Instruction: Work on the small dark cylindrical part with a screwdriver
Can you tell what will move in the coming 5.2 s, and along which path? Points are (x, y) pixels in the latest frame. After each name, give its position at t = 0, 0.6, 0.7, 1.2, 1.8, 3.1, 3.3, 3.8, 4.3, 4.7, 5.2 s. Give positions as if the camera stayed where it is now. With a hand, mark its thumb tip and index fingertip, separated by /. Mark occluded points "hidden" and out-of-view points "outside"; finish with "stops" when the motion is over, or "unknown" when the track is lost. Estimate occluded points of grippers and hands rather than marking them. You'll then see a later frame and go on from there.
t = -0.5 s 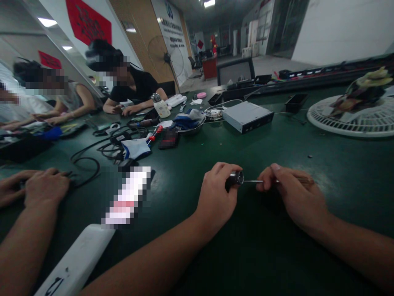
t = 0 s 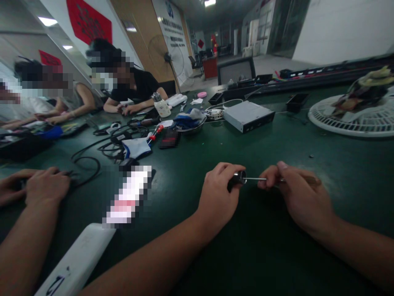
small dark cylindrical part: (236, 178) (237, 177) (236, 180) (237, 182) (230, 171) (237, 176) (240, 182) (243, 185) (244, 184) (236, 180) (230, 177)
amber-handled screwdriver: (282, 180) (282, 181) (281, 186) (280, 185) (269, 177) (281, 170) (280, 171) (271, 171) (270, 171) (269, 167) (284, 173)
left hand: (237, 182)/(245, 170) (237, 182)/(245, 170) (236, 182)/(246, 171) (233, 182)/(246, 173) (230, 176)/(235, 163) (240, 182)/(241, 170) (242, 187)/(244, 179) (248, 188)/(252, 180) (244, 189)/(252, 179) (234, 184)/(240, 172) (232, 181)/(232, 172)
right hand: (275, 161)/(266, 186) (274, 164)/(264, 186) (268, 167)/(266, 193) (268, 164)/(265, 192) (252, 178)/(247, 177) (255, 177)/(272, 179) (255, 180)/(270, 180) (251, 179)/(260, 179) (249, 184)/(258, 177) (251, 184)/(257, 166) (275, 168)/(261, 173)

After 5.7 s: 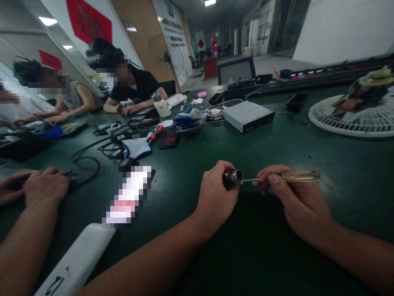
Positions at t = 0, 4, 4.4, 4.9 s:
amber-handled screwdriver: (282, 177) (303, 190) (277, 174) (288, 167)
tiny dark metal insert: hidden (246, 183) (246, 183) (255, 176)
left hand: (235, 183)/(236, 173) (229, 177)/(233, 168) (232, 178)/(236, 167) (242, 183)/(248, 172)
right hand: (267, 173)/(257, 180) (283, 183)/(268, 193) (254, 178)/(254, 178) (263, 178)/(280, 177)

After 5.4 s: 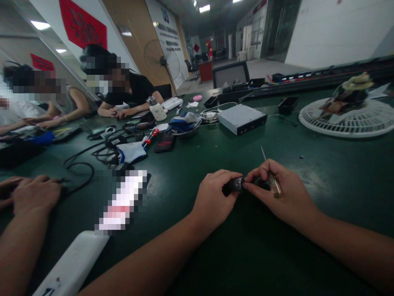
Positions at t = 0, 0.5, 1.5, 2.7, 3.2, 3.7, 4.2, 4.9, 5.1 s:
small dark cylindrical part: (233, 185) (234, 186) (226, 182) (225, 183) (218, 175) (224, 182) (228, 187) stops
amber-handled screwdriver: (270, 173) (264, 171) (270, 180) (262, 182) (251, 176) (257, 173) (260, 175) (258, 173) (257, 172)
left hand: (238, 190)/(243, 180) (238, 189)/(242, 177) (230, 186)/(231, 177) (226, 189)/(230, 178) (222, 180)/(221, 169) (223, 187)/(229, 177) (234, 191)/(238, 182) (234, 194)/(240, 185) (234, 192)/(238, 181)
right hand: (247, 184)/(265, 182) (245, 179)/(253, 175) (264, 161)/(253, 185) (251, 165)/(246, 187) (243, 181)/(237, 178) (242, 185)/(242, 179) (238, 188)/(249, 183) (239, 186)/(247, 182) (241, 179)/(244, 176)

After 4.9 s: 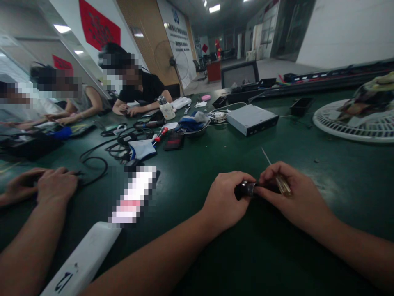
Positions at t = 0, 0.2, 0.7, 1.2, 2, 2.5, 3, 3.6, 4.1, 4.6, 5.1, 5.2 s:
small dark cylindrical part: (244, 189) (245, 187) (237, 178) (238, 182) (239, 182) (239, 182) (239, 181) (240, 181) stops
amber-handled screwdriver: (276, 173) (276, 172) (290, 188) (285, 190) stops
left hand: (249, 194)/(255, 185) (249, 192)/(254, 181) (242, 184)/(243, 173) (239, 187)/(245, 178) (241, 187)/(246, 177) (241, 186)/(245, 177) (241, 186)/(245, 176) (242, 186)/(247, 176) (240, 188)/(246, 179) (241, 186)/(246, 177) (240, 188)/(248, 179) (240, 188)/(248, 180)
right hand: (255, 186)/(264, 182) (258, 179)/(261, 177) (302, 170)/(273, 193) (287, 171)/(269, 196) (277, 171)/(270, 197) (276, 172)/(270, 196) (279, 174)/(271, 200) (278, 173)/(268, 194) (276, 175)/(270, 198) stops

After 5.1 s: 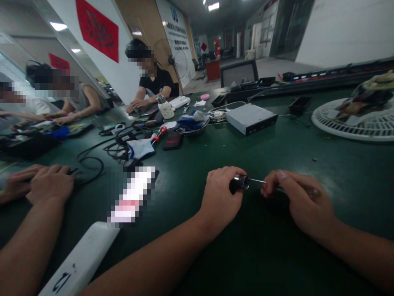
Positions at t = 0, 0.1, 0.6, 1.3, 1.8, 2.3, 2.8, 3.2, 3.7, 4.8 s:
small dark cylindrical part: (239, 183) (240, 183) (240, 182) (231, 171) (237, 176) (241, 179) (243, 182) (242, 181) (238, 173) (246, 186)
amber-handled screwdriver: (283, 187) (284, 188) (284, 190) (263, 192) (281, 176) (282, 182) (271, 183) (273, 181) (273, 181) (280, 176)
left hand: (238, 187)/(246, 178) (239, 186)/(247, 178) (235, 185)/(247, 178) (230, 176)/(232, 164) (236, 181)/(239, 171) (240, 185)/(244, 175) (239, 187)/(245, 178) (239, 187)/(245, 177) (241, 180)/(240, 169) (249, 190)/(253, 182)
right hand: (274, 171)/(269, 196) (273, 172)/(271, 198) (274, 174)/(272, 200) (253, 202)/(255, 200) (262, 182)/(269, 181) (262, 183)/(271, 188) (259, 188)/(260, 187) (259, 188)/(263, 186) (262, 190)/(264, 187) (258, 182)/(268, 180)

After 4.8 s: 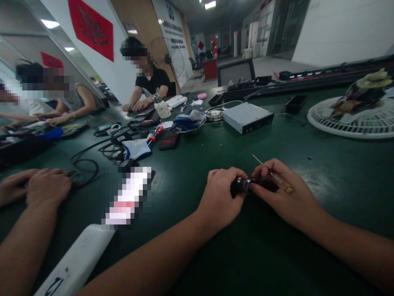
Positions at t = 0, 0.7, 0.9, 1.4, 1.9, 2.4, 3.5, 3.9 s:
small dark cylindrical part: (240, 186) (232, 184) stops
amber-handled screwdriver: (273, 175) (279, 190) (279, 192) (278, 191) (278, 186) (277, 189) (277, 190) (277, 186)
left hand: (243, 190)/(247, 182) (230, 186)/(234, 179) (230, 186)/(233, 179) (230, 187)/(234, 180) stops
right hand: (251, 182)/(261, 179) (268, 177)/(256, 192) (266, 178)/(259, 197) (266, 178)/(259, 196) (265, 172)/(258, 190) (263, 173)/(259, 193) (267, 174)/(260, 196) (265, 171)/(260, 193)

